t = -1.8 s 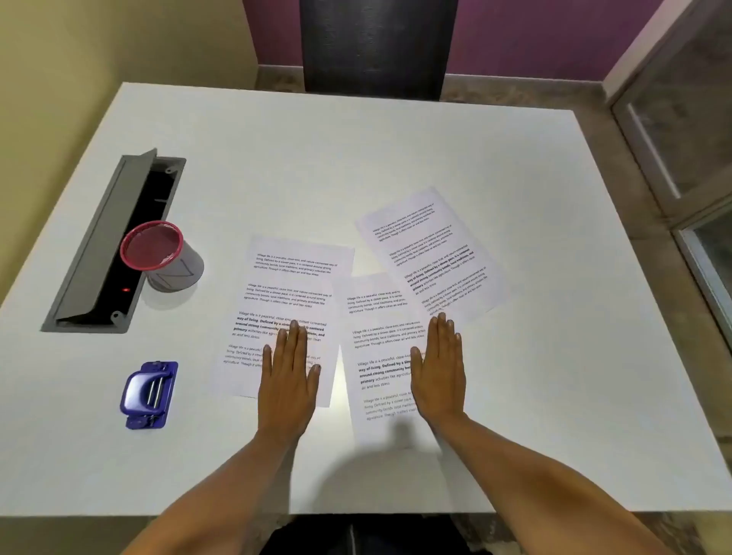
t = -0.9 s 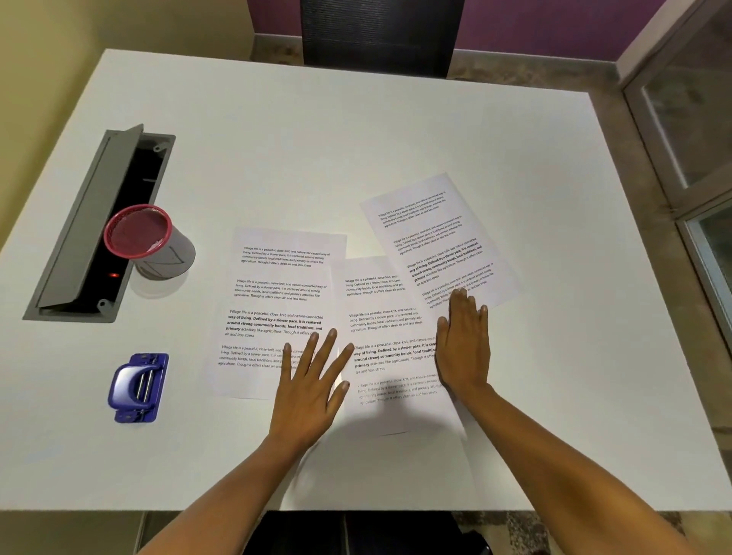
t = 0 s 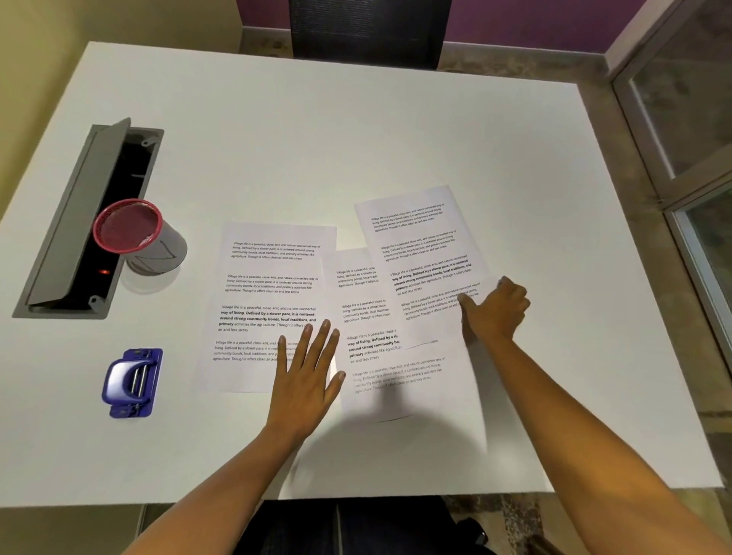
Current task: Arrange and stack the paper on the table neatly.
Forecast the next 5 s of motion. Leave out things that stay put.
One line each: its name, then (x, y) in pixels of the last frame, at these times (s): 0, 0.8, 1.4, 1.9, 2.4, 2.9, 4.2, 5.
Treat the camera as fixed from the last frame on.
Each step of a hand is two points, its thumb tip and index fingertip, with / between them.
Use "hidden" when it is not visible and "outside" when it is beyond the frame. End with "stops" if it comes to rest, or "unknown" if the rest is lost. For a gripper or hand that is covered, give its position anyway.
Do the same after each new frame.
printed paper sheet: (423, 257) (398, 278) (397, 308) (395, 309) (397, 309) (396, 269) (302, 301) (312, 286)
printed paper sheet: (375, 330) (375, 330) (375, 330) (375, 330) (395, 446) (359, 427) (275, 430) (288, 498)
printed paper sheet: (270, 302) (270, 302) (270, 302) (270, 302) (270, 302) (270, 304) (303, 317) (288, 403)
left hand: (339, 372)/(330, 333) (339, 370)/(330, 333) (339, 370)/(331, 333) (339, 372)/(331, 336) (341, 371)/(335, 332) (218, 338)/(215, 330) (245, 342)/(243, 346) (256, 331)/(242, 314)
right hand: (464, 297)/(504, 286) (450, 336)/(462, 335) (432, 388)/(449, 397) (423, 359)/(465, 355) (447, 355)/(448, 346) (439, 331)/(442, 327) (327, 344)/(347, 335) (392, 323)/(381, 313)

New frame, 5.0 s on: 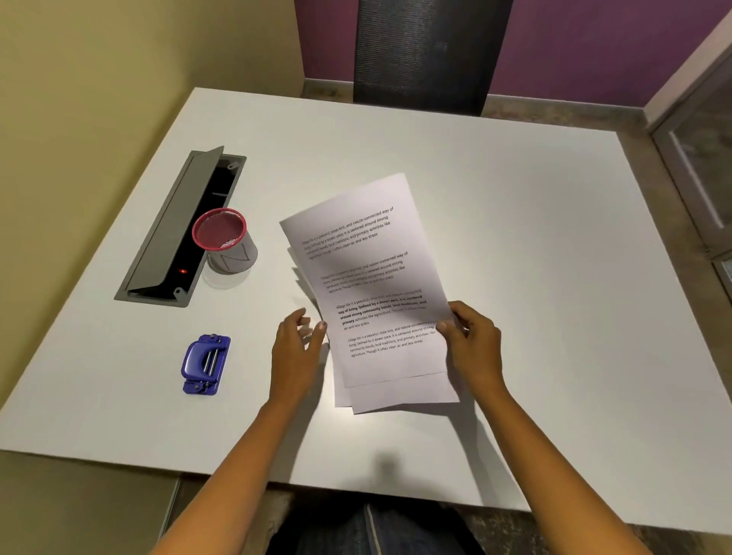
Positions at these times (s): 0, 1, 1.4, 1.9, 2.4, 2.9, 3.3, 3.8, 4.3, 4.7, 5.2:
printed paper sheet: (373, 286) (419, 301) (425, 315) (428, 314) (396, 261) (423, 270) (429, 283) (422, 313) (418, 311) (417, 319) (399, 300)
left hand: (319, 324)/(306, 310) (364, 275)/(363, 263) (358, 283)/(361, 285) (358, 305)/(369, 299) (324, 283)/(322, 270) (294, 276)/(305, 263) (329, 282)/(331, 272) (333, 304)/(337, 300) (324, 307)/(330, 304) (322, 311)/(329, 308) (308, 312)/(309, 306)
right hand: (442, 326)/(433, 315) (474, 302)/(485, 286) (487, 305)/(494, 300) (485, 320)/(488, 317) (468, 326)/(479, 312) (524, 307)/(518, 295) (525, 303)/(515, 296) (508, 327)/(508, 312) (504, 325)/(507, 315) (503, 329)/(507, 319) (473, 337)/(502, 326)

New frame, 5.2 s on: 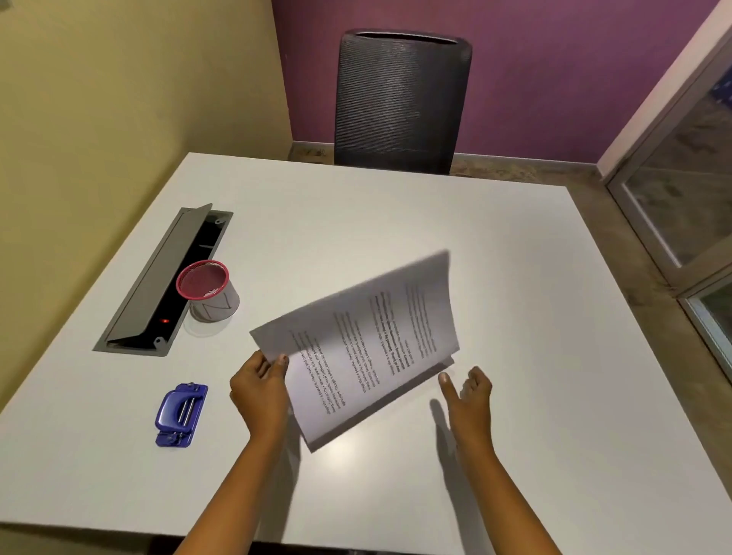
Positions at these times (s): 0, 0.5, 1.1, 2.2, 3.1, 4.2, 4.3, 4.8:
printed paper sheet: (369, 342) (367, 307) (369, 320) (369, 352) (372, 315) (378, 365) (378, 363) (361, 360)
left hand: (283, 357)/(284, 351) (294, 370)/(298, 361) (304, 327)/(311, 314) (308, 357)/(317, 350) (258, 346)/(249, 323) (293, 360)/(292, 347) (293, 360)/(291, 347) (283, 357)/(283, 352)
right hand: (441, 377)/(469, 365) (418, 346)/(411, 325) (432, 344)/(424, 338) (431, 361)/(432, 349) (458, 359)/(463, 341) (462, 372)/(464, 362) (463, 371)/(465, 362) (469, 371)/(485, 362)

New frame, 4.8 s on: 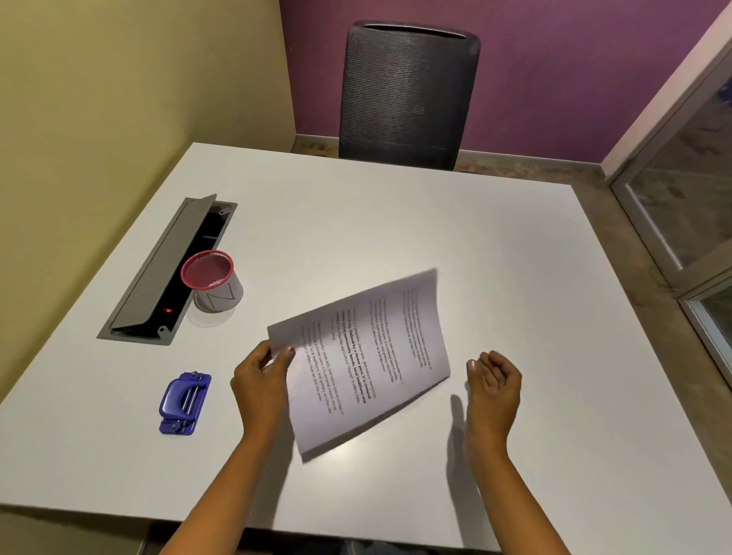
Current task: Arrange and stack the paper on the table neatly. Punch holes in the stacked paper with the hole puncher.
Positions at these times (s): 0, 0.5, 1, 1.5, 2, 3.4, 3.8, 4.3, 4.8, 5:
printed paper sheet: (366, 352) (368, 344) (375, 374) (376, 378) (378, 377) (371, 371) (357, 366) stops
blue hole puncher: (184, 402) (184, 402) (184, 402) (184, 402) (187, 401) (300, 363) stops
left hand: (288, 347)/(288, 343) (303, 384)/(305, 385) (293, 411)/(291, 397) (212, 392)/(207, 381) (173, 393)/(174, 396) (296, 354)/(290, 362) stops
right hand: (472, 365)/(489, 356) (408, 382)/(416, 372) (417, 394)/(417, 382) (425, 391)/(426, 380) (424, 390)/(425, 380) (417, 383)/(415, 372) (405, 377)/(403, 368) (404, 382)/(400, 373) stops

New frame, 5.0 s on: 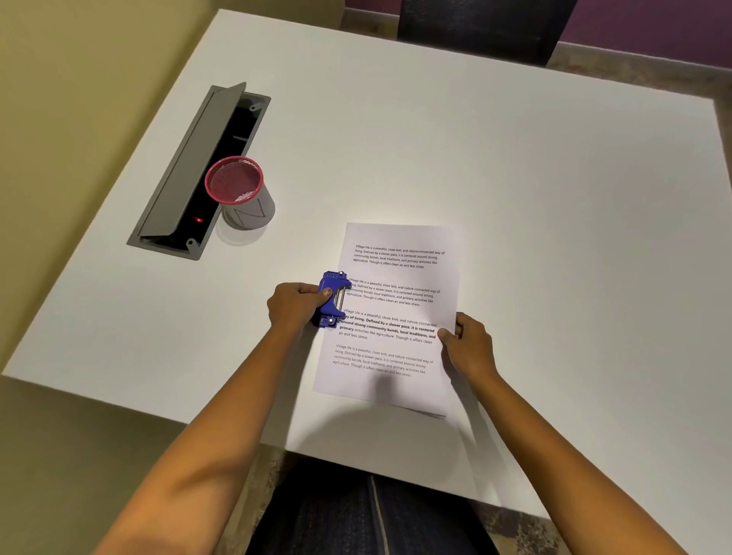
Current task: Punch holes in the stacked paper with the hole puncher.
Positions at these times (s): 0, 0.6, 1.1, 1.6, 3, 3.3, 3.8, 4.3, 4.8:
printed paper sheet: (392, 311) (392, 311) (392, 311) (391, 312) (391, 312) (391, 312) (402, 316) (444, 328) (444, 329)
left hand: (330, 292)/(320, 294) (332, 294)/(321, 294) (325, 293)/(320, 291) (323, 293)/(317, 296) (321, 296)/(320, 292) (320, 294)/(319, 292) (325, 291)/(319, 298) (326, 291)/(319, 304) (322, 295)/(314, 310)
right hand: (445, 331)/(441, 321) (443, 331)/(440, 324) (444, 329)/(442, 322) (444, 331)/(442, 320) (445, 333)/(440, 327) (445, 331)/(440, 325) (457, 335)/(453, 328) (497, 351)/(493, 343) (496, 351)/(493, 342)

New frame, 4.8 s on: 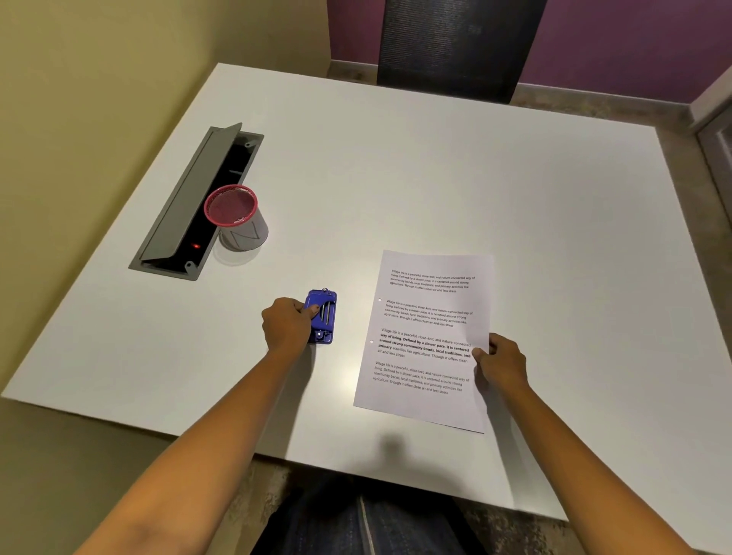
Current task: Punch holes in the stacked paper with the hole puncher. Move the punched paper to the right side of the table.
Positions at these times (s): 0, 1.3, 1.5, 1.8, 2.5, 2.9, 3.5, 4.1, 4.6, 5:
printed paper sheet: (429, 335) (442, 288) (445, 284) (448, 288) (449, 286) (457, 290) (511, 269) (586, 226) (585, 236) (582, 236)
left hand: (313, 306)/(306, 320) (355, 293)/(359, 317) (332, 272)/(356, 301) (365, 258)/(368, 259) (316, 248)/(340, 258) (366, 308)/(369, 315) (441, 278)/(437, 283) (533, 236)/(524, 241) (548, 238)/(539, 243) (544, 242)/(536, 237)
right hand: (478, 353)/(476, 345) (509, 332)/(503, 309) (513, 333)/(505, 310) (517, 335)/(512, 315) (518, 334)/(513, 318) (525, 332)/(522, 310) (578, 295)/(578, 287) (643, 247)/(642, 245) (643, 252)/(650, 247) (639, 251)/(649, 247)

